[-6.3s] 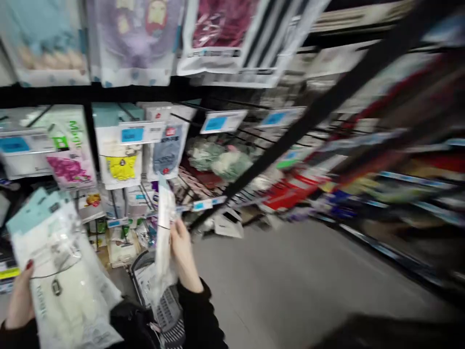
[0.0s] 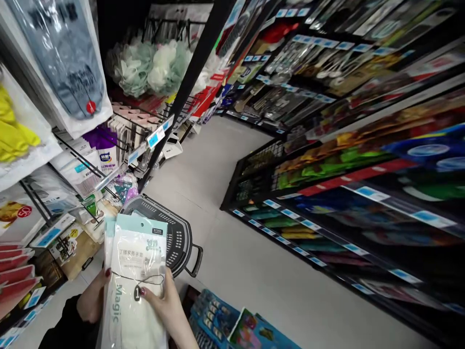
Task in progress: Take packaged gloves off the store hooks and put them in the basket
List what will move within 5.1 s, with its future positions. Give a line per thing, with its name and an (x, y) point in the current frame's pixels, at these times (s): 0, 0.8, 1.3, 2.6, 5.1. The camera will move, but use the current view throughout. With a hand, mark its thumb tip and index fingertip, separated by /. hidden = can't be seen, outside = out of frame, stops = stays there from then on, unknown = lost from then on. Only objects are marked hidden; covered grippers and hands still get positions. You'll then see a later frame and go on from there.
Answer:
stack of white glove packs with teal tops: (127, 281) (133, 265) (137, 261) (124, 255) (128, 252)
white glove pack with teal top: (136, 286) (167, 260) (137, 264) (185, 261) hidden
left hand: (111, 263)/(124, 259) (122, 258)/(125, 251) (129, 254)/(129, 251) (116, 246)/(114, 241) (118, 242)/(118, 242)
right hand: (143, 284)/(150, 262) (167, 260)/(172, 255) (144, 258)/(144, 250) (175, 244)/(171, 242) unknown

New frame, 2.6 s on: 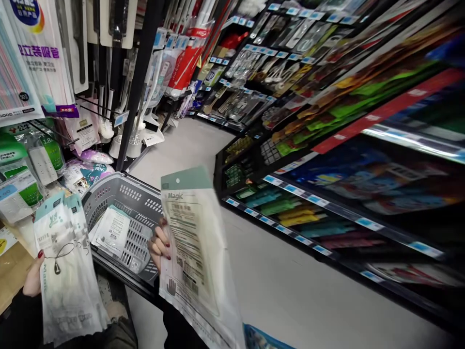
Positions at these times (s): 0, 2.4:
stack of white glove packs with teal tops: (69, 271) (76, 262)
white glove pack with teal top: (67, 273) (76, 262)
left hand: (49, 250)/(53, 244) (55, 241)/(59, 242)

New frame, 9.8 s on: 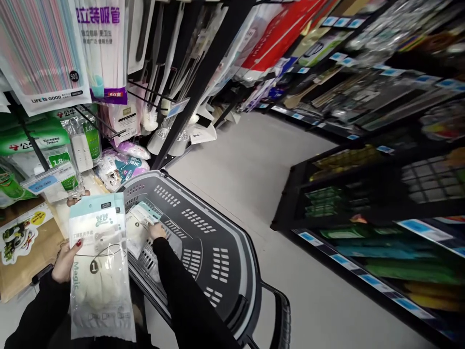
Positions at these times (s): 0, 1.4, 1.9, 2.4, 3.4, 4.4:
stack of white glove packs with teal tops: (100, 267) (92, 268) (97, 266) (101, 265) (105, 257) (102, 258)
white glove pack with teal top: (100, 267) (220, 249) (144, 229) (139, 228) (146, 234) hidden
white glove pack with teal top: hidden (92, 268) (97, 266) (101, 265) (233, 293) (142, 263)
left hand: (83, 240)/(86, 238) (77, 247)/(80, 241) (81, 243)/(84, 239) (83, 242)/(87, 237) (94, 247)/(94, 236) (95, 246)/(94, 228)

